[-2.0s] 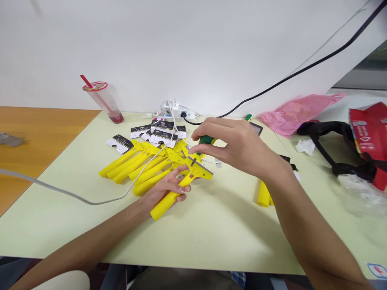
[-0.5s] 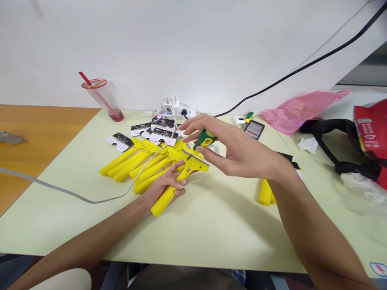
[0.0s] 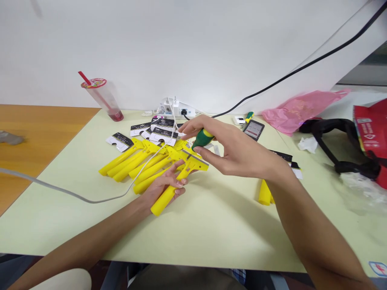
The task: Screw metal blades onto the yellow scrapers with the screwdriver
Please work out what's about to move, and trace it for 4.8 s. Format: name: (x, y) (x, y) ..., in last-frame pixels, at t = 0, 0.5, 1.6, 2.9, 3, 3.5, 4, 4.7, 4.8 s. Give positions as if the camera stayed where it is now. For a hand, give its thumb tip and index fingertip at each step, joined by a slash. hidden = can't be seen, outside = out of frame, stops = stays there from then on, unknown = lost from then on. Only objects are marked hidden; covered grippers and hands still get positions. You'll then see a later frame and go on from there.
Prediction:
yellow scraper: (177, 181) (177, 181) (176, 180) (175, 177) (176, 178) (176, 177) (174, 175) (173, 174) (172, 172)
left hand: (182, 186)/(185, 161) (182, 186)/(184, 162) (180, 185)/(183, 160) (180, 182)/(181, 155) (180, 183)/(182, 156) (180, 183)/(180, 157) (179, 180)/(179, 153) (177, 178)/(177, 151) (176, 178)/(176, 149)

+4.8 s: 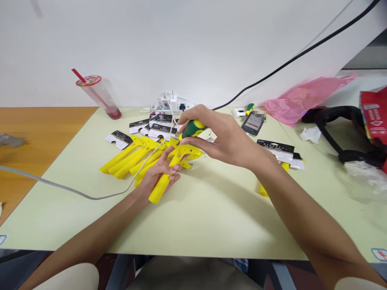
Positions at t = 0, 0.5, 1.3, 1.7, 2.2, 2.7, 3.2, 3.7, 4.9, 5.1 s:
yellow scraper: (171, 168) (169, 165) (171, 167) (166, 162) (163, 162) (164, 162) (164, 162) (164, 161) (167, 163) (169, 162)
green and yellow screwdriver: (190, 130) (187, 131) (189, 127) (198, 140) (192, 148) (195, 142) (195, 141) (210, 125) (212, 119) (202, 132)
left hand: (175, 173)/(175, 144) (174, 169)/(172, 142) (176, 171)/(176, 144) (171, 166)/(169, 140) (169, 165)/(166, 138) (170, 166)/(167, 138) (170, 165)/(168, 139) (169, 164)/(165, 140) (171, 164)/(168, 145) (173, 163)/(168, 145)
right hand: (184, 141)/(178, 128) (185, 140)/(174, 129) (180, 140)/(178, 120) (191, 155)/(189, 141) (188, 159)/(186, 150) (188, 153)/(188, 143) (190, 152)/(189, 143) (200, 137)/(204, 126) (199, 131)/(203, 117) (195, 144)/(196, 132)

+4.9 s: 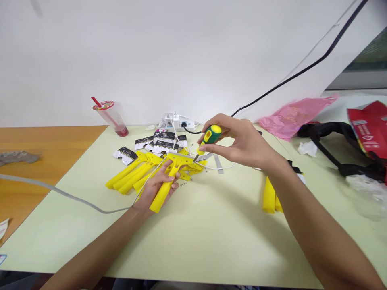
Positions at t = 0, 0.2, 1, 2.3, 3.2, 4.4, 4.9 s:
yellow scraper: (170, 178) (171, 176) (176, 182) (180, 185) (182, 186) (180, 185) (177, 185)
green and yellow screwdriver: (209, 139) (202, 149) (200, 157) (204, 143) (204, 144) (211, 142) (209, 143)
left hand: (174, 179)/(171, 160) (175, 177)/(171, 160) (183, 181)/(182, 164) (185, 185)/(184, 168) (189, 186)/(188, 170) (186, 186)/(184, 167) (182, 188)/(181, 167)
right hand: (199, 150)/(202, 136) (195, 160)/(196, 149) (197, 166)/(192, 158) (200, 151)/(201, 144) (200, 151)/(200, 144) (204, 153)/(205, 142) (200, 154)/(204, 143)

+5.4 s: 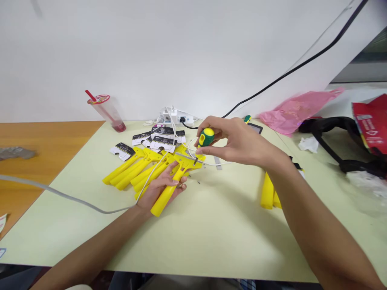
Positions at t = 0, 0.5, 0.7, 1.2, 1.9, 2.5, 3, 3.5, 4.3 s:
yellow scraper: (174, 181) (173, 179) (172, 178) (169, 177) (163, 178) (163, 175) (166, 178) (163, 175) (165, 180)
green and yellow screwdriver: (206, 139) (202, 145) (200, 144) (191, 156) (190, 156) (189, 152) (194, 149) (191, 150) (189, 157)
left hand: (178, 183)/(178, 163) (177, 182)/(176, 162) (176, 182)/(174, 161) (171, 182)/(170, 154) (167, 181)/(164, 152) (168, 180)/(165, 152) (170, 182)/(167, 151) (168, 180)/(164, 151) (171, 184)/(169, 152)
right hand: (196, 150)/(200, 139) (194, 154)/(196, 145) (191, 152)/(193, 144) (188, 162)/(181, 157) (181, 161)/(184, 157) (182, 159)/(183, 156) (183, 156)/(188, 145) (189, 156)/(184, 148) (181, 164)/(179, 154)

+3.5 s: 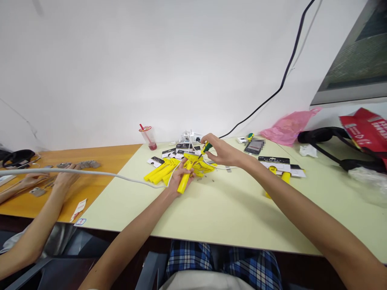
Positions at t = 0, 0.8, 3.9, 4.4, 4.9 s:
green and yellow screwdriver: (206, 148) (205, 150) hidden hidden (228, 169)

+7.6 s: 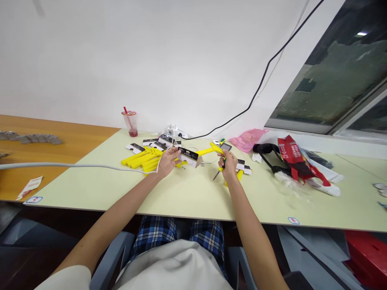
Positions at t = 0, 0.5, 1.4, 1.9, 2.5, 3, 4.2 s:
yellow scraper: (208, 151) (204, 154) (197, 153) (195, 152) (199, 151) (202, 149) (198, 150)
black and white card sleeve: (188, 156) (187, 160) (178, 158) (178, 159) (185, 161) (187, 154) (182, 151)
left hand: (181, 152)/(177, 149) (184, 153)/(181, 151) (176, 146)/(174, 146) (180, 151)/(180, 150) (184, 151)/(191, 158) (184, 151)/(188, 155) (187, 152)/(183, 152)
right hand: (222, 148)/(226, 154) (217, 149)/(221, 155) (211, 151)/(217, 157) (210, 150)/(218, 157) (215, 149)/(222, 156) (218, 148)/(224, 156) (211, 151)/(215, 158)

